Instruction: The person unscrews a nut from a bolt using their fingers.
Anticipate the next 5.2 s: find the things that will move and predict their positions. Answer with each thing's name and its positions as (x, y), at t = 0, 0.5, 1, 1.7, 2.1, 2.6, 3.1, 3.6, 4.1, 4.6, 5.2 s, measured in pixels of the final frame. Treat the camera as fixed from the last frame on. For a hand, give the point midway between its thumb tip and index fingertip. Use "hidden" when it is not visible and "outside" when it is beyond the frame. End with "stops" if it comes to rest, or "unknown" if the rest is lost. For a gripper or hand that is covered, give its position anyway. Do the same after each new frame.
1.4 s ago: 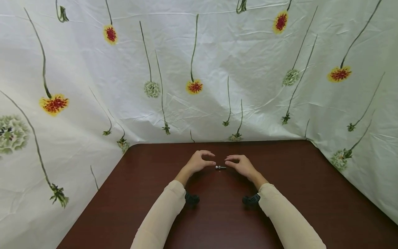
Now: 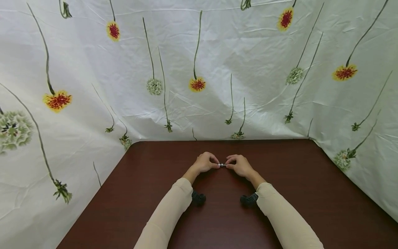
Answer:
silver metal bolt: (223, 165) (223, 160) (225, 151) (224, 146) stops
small silver nut: (221, 165) (222, 160) (223, 151) (223, 146) stops
left hand: (212, 165) (213, 160) (215, 150) stops
right hand: (218, 165) (218, 160) (220, 151) (220, 145) (218, 145) stops

